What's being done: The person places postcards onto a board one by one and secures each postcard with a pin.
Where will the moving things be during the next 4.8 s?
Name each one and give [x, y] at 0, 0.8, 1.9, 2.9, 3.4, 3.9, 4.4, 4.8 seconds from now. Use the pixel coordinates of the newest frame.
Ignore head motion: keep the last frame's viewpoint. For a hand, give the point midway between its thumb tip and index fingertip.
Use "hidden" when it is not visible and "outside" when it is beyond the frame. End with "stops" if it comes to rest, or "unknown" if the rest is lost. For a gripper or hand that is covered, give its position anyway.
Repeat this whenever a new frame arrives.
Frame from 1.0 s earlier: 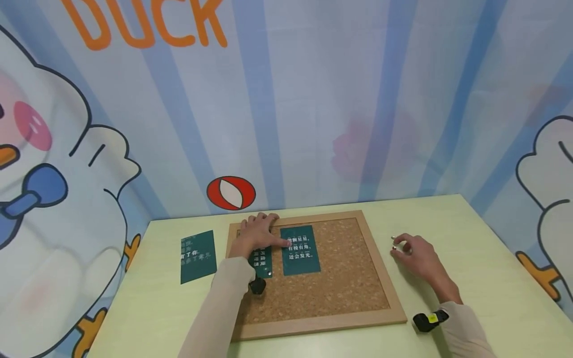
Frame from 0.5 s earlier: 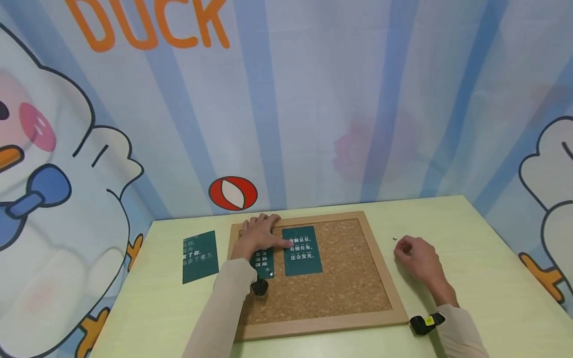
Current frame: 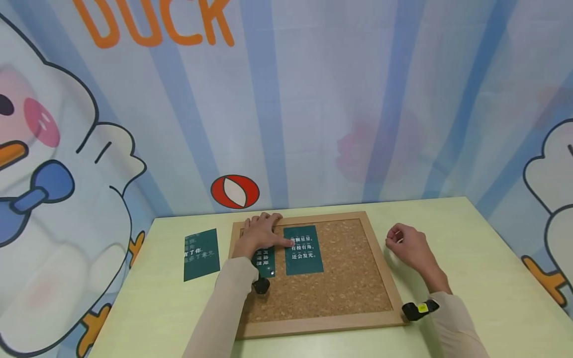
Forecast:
small silver pin: [388, 241] [332, 221] [313, 226] stops
right hand: [379, 236] [328, 218] [311, 223] stops

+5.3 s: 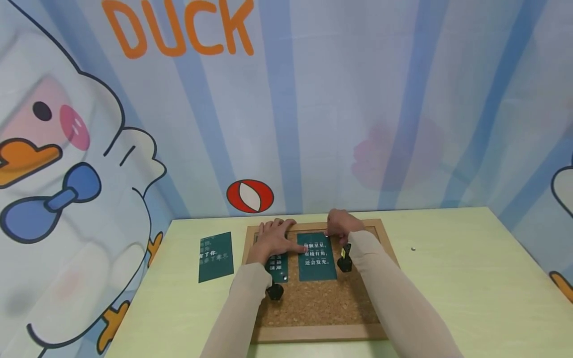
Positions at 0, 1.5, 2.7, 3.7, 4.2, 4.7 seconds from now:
left hand: [298, 230] [299, 230] [299, 230] [277, 217] [223, 233] [216, 241]
right hand: [323, 229] [330, 224] [383, 251] stops

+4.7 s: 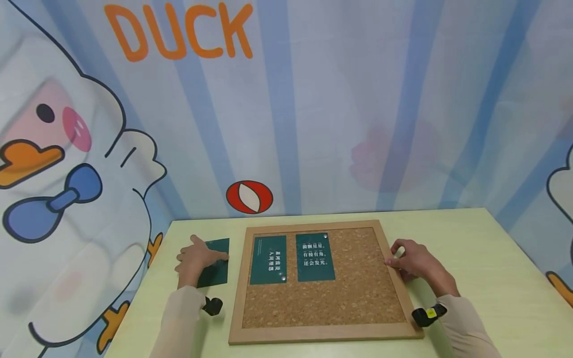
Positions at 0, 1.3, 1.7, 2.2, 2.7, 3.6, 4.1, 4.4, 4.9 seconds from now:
green postcard with white and faded text: [212, 263] [265, 234] [298, 235] [330, 240] [350, 250] [358, 256] stops
left hand: [215, 242] [267, 216] [298, 217] [328, 220] [342, 227] [348, 235] [350, 239] stops

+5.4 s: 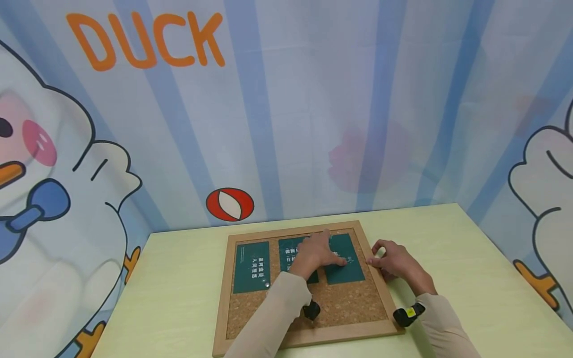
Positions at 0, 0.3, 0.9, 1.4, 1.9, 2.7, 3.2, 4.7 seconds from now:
small silver pin: hidden hidden hidden hidden [391, 248] [391, 250] [368, 237] [347, 235]
left hand: [333, 242] [333, 242] [322, 233] [316, 231] stops
right hand: [363, 252] [363, 253] [363, 253] [363, 253] [376, 244] [382, 244] [361, 232] [342, 231]

